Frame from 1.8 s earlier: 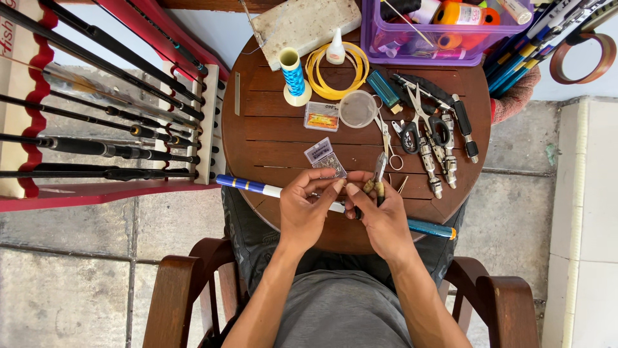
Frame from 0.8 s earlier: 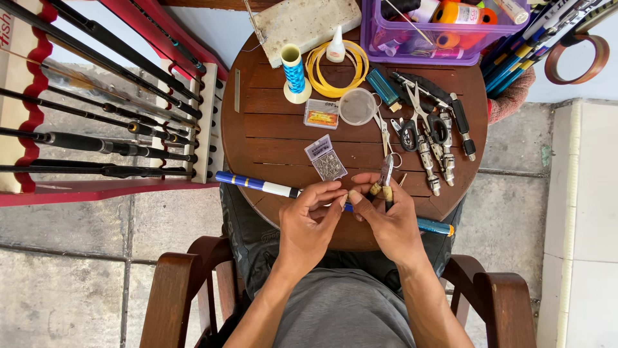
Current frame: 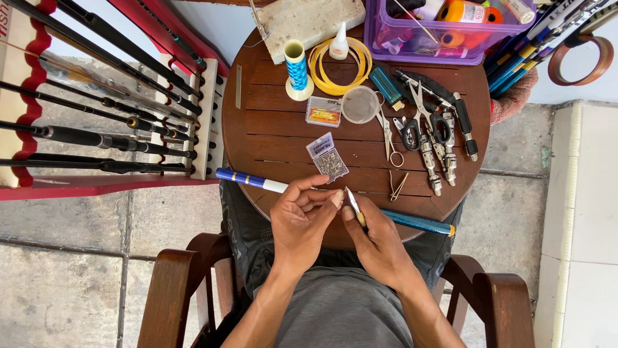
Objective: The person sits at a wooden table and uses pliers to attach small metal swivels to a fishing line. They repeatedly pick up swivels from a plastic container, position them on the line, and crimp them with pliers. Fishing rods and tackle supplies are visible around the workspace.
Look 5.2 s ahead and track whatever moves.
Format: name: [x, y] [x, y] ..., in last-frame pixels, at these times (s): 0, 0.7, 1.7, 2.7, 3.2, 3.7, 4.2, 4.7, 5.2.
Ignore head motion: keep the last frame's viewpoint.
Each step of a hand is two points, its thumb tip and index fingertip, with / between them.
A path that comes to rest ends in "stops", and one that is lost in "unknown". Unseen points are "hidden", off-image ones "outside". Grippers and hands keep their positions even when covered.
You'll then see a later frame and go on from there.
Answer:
small pliers with black and yellow handles: [358, 213] [358, 215] [357, 216] [360, 217] [359, 219] [360, 220] [361, 219] [352, 211] [336, 197]
tiny metal swivel: [344, 189] [343, 192] [342, 193] [343, 194] [343, 195] [345, 196] [343, 195] [342, 187] [332, 175]
left hand: [341, 197]/[330, 178] [339, 200]/[328, 174] [338, 199]/[330, 176] [340, 200]/[331, 177] [340, 200]/[333, 179] [342, 201]/[334, 179] [339, 201]/[332, 179] [340, 188]/[334, 170] [340, 171]/[335, 162]
right hand: [348, 211]/[336, 199] [345, 207]/[333, 204] [345, 215]/[336, 205] [344, 213]/[355, 228] [345, 215]/[353, 228] [346, 216]/[348, 226] [344, 213]/[358, 232] [327, 206]/[341, 227] [315, 195]/[330, 210]

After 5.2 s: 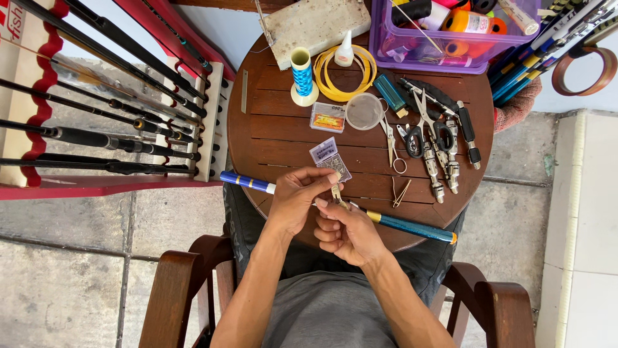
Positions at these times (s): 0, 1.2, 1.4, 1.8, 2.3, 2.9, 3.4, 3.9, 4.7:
tiny metal swivel: [336, 182] [337, 172] stops
left hand: [344, 178]/[339, 169] [340, 169]/[335, 165] [340, 167]/[335, 164] [341, 168]/[338, 164] [333, 173]/[333, 163] stops
right hand: [319, 201]/[333, 217] [324, 191]/[322, 204] [328, 191]/[322, 202] [328, 190]/[325, 202] [329, 193]/[326, 203] [329, 196]/[330, 206] [331, 195]/[329, 214] [333, 196]/[331, 213] [331, 189]/[331, 209]

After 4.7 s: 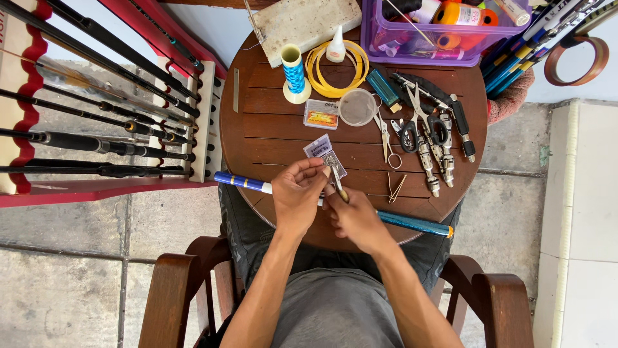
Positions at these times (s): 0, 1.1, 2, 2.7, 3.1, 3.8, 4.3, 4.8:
small pliers with black and yellow handles: [342, 192] [395, 195] [390, 194] [386, 195] [387, 196] [385, 195] [379, 195] [377, 188]
left hand: [328, 170]/[322, 161] [346, 157]/[352, 147] [328, 173]/[334, 155] [327, 173]/[333, 157] [325, 174]/[336, 155] [327, 173]/[335, 155] [326, 175]/[326, 161] [335, 178]/[330, 164]
right hand: [325, 187]/[325, 207] [387, 197]/[361, 198] [380, 196]/[358, 198] [378, 197]/[355, 198] [379, 196]/[355, 198] [376, 196]/[353, 199] [370, 196]/[348, 199] [347, 185]/[350, 169]

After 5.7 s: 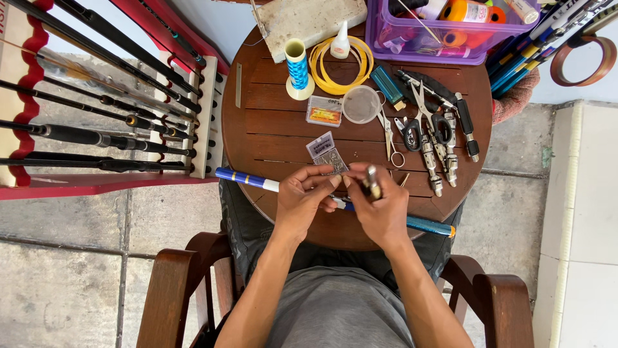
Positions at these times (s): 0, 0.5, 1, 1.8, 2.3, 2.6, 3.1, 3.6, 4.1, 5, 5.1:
small pliers with black and yellow handles: [373, 184] [384, 173] [385, 175] [364, 210] [352, 214] [353, 215] [354, 215] [354, 215] [356, 213] [338, 187] [339, 186]
tiny metal swivel: [342, 176] [344, 183] [343, 185] [339, 189] [340, 189] [340, 189] [340, 189] [341, 190] [342, 188] [334, 162] [334, 161]
left hand: [338, 180]/[331, 169] [340, 188]/[339, 172] [337, 190]/[337, 170] [336, 194]/[327, 176] [338, 198]/[330, 181] [337, 197]/[329, 180] [338, 197]/[330, 180] [338, 197]/[330, 180] [338, 197]/[331, 179] [331, 161]/[329, 151] [331, 161]/[332, 150]
right hand: [350, 180]/[351, 164] [348, 189]/[355, 170] [348, 188]/[356, 171] [347, 202]/[333, 214] [340, 208]/[332, 218] [340, 208]/[332, 219] [341, 208]/[333, 219] [341, 207]/[333, 218] [346, 207]/[342, 217] [319, 186]/[330, 201] [320, 186]/[331, 201]

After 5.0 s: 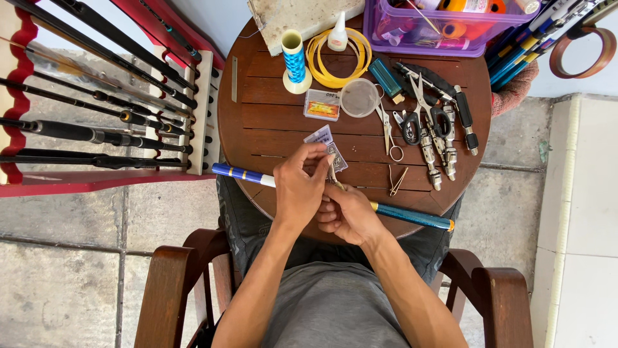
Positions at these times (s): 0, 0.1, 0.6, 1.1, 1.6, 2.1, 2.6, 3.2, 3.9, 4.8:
small pliers with black and yellow handles: [337, 183] [337, 182] [338, 186] [338, 188] [333, 184] [336, 183] [338, 182] [339, 182] [344, 181] [350, 182]
right hand: [317, 182]/[328, 197] [318, 182]/[329, 197] [317, 186]/[332, 202] [312, 191]/[331, 201] [318, 184]/[319, 197] [323, 187]/[317, 194] [325, 187]/[323, 191] [327, 188]/[323, 195] [335, 187]/[338, 204] [340, 188]/[342, 204]

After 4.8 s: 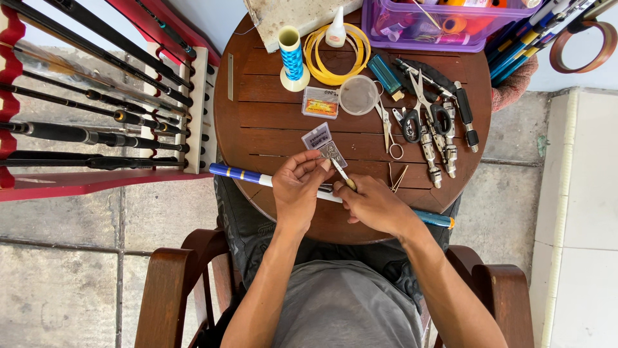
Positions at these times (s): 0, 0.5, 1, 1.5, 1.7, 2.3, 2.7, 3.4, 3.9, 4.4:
small pliers with black and yellow handles: [348, 181] [346, 179] [346, 178] [346, 179] [347, 178] [396, 175] [406, 178] [408, 179] [403, 179] [387, 179]
tiny metal swivel: [329, 159] [329, 160] [325, 161] [321, 160] [320, 161] [346, 156] hidden hidden hidden hidden
left hand: [329, 163]/[319, 153] [328, 162]/[318, 154] [325, 163]/[314, 156] [322, 164]/[311, 156] [321, 164]/[310, 156] [343, 161]/[342, 146] [347, 147]/[353, 135] [322, 168]/[327, 152] [326, 165]/[336, 149] [324, 164]/[326, 150]
right hand: [338, 187]/[341, 203] [338, 183]/[342, 198] [331, 178]/[334, 202] [333, 183]/[341, 204] [331, 178]/[337, 200] [387, 174]/[367, 186] [399, 175]/[376, 183] [400, 176]/[378, 182] [396, 176]/[373, 182] [381, 175]/[359, 182]

